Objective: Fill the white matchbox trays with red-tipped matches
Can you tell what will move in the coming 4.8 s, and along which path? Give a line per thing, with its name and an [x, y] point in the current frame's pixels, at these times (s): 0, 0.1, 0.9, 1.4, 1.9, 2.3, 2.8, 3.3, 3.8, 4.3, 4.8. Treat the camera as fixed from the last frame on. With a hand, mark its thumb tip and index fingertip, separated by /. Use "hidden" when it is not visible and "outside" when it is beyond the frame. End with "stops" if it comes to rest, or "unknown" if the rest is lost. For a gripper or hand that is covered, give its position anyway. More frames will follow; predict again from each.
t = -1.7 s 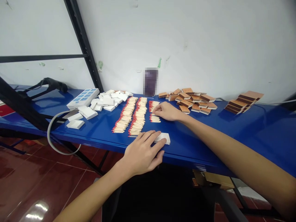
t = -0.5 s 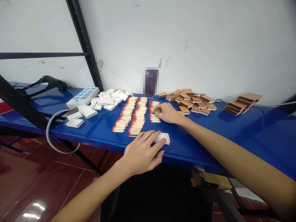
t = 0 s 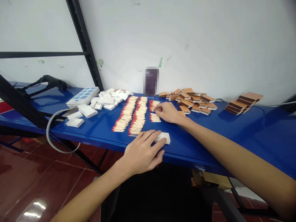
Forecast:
bunch of red-tipped matches: [155, 118] [155, 118] [155, 118] [155, 118] [155, 119] [155, 119] [156, 122] [157, 124] stops
right hand: [158, 111]/[154, 113] [158, 112]/[154, 114] [157, 112]/[152, 114] [158, 111]/[155, 113] [154, 123]/[152, 113] [156, 124]/[155, 118] [157, 127]/[158, 123] [160, 128]/[160, 125] [162, 128]/[161, 125] [159, 128]/[160, 126] [158, 127]/[160, 126]

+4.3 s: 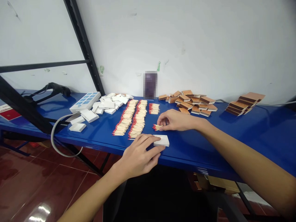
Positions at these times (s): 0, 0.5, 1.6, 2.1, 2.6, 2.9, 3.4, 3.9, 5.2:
bunch of red-tipped matches: [158, 128] [158, 127] [158, 136] [158, 140] [161, 142] [161, 142] [161, 142] [161, 142] hidden
small bunch of red-tipped matches: hidden hidden [156, 128] [156, 128] [156, 128] [157, 128] [157, 128] [159, 127] [158, 140]
left hand: [157, 154]/[164, 148] [157, 153]/[164, 147] [157, 150]/[162, 138] [155, 144]/[160, 136] [154, 145]/[161, 137] [154, 146]/[160, 140] [154, 146]/[159, 138] [155, 146]/[162, 139] [154, 144]/[159, 136]
right hand: [158, 131]/[159, 129] [157, 130]/[159, 129] [158, 139]/[160, 139] [159, 140]/[161, 141] [162, 134]/[158, 124] [159, 131]/[158, 127] [156, 129]/[158, 128] [159, 131]/[159, 129] [160, 139]/[159, 141]

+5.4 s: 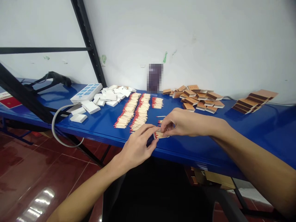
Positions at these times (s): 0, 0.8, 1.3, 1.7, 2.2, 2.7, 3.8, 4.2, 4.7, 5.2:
few red-tipped matches: [160, 122] [160, 122] [160, 122] [163, 122] [164, 122] [164, 123] [166, 120] [164, 125] [161, 131] [160, 133]
left hand: [156, 139]/[162, 130] [157, 139]/[161, 131] [157, 139]/[159, 134] [156, 140]/[162, 134] [157, 139]/[160, 134] [156, 138]/[161, 132] [156, 139]/[162, 128] [156, 139]/[160, 122] [156, 139]/[159, 124] [157, 139]/[161, 128]
right hand: [162, 136]/[163, 137] [161, 136]/[163, 137] [165, 123]/[162, 120] [164, 124]/[162, 121] [166, 125]/[166, 125] [169, 125]/[167, 126] [169, 123]/[169, 123] [165, 130]/[163, 130] [162, 133]/[160, 133] [162, 134]/[161, 136]

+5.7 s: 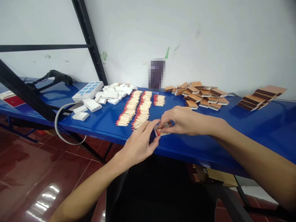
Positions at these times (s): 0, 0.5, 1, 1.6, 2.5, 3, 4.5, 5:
left hand: [158, 136]/[161, 122] [158, 136]/[162, 122] [158, 136]/[164, 123] [158, 136]/[164, 127] [159, 137]/[164, 127] [158, 137]/[164, 128] [156, 138]/[165, 132] [158, 137]/[163, 126]
right hand: [160, 132]/[159, 134] [165, 132]/[164, 133] [167, 135]/[165, 135] [163, 132]/[162, 131] [164, 132]/[166, 133] [167, 132]/[170, 134] [169, 120]/[176, 121] [166, 131]/[168, 132]

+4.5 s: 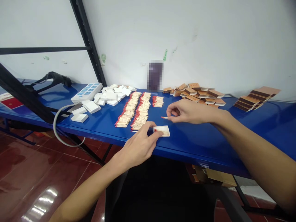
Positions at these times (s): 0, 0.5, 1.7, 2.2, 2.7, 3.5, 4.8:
left hand: [155, 139]/[164, 133] [157, 138]/[162, 127] unknown
right hand: [168, 121]/[174, 122] [165, 132]/[167, 132] [159, 106]/[158, 108] [158, 106]/[158, 109] [156, 106]/[157, 108] [157, 107]/[159, 110] [159, 109]/[158, 111]

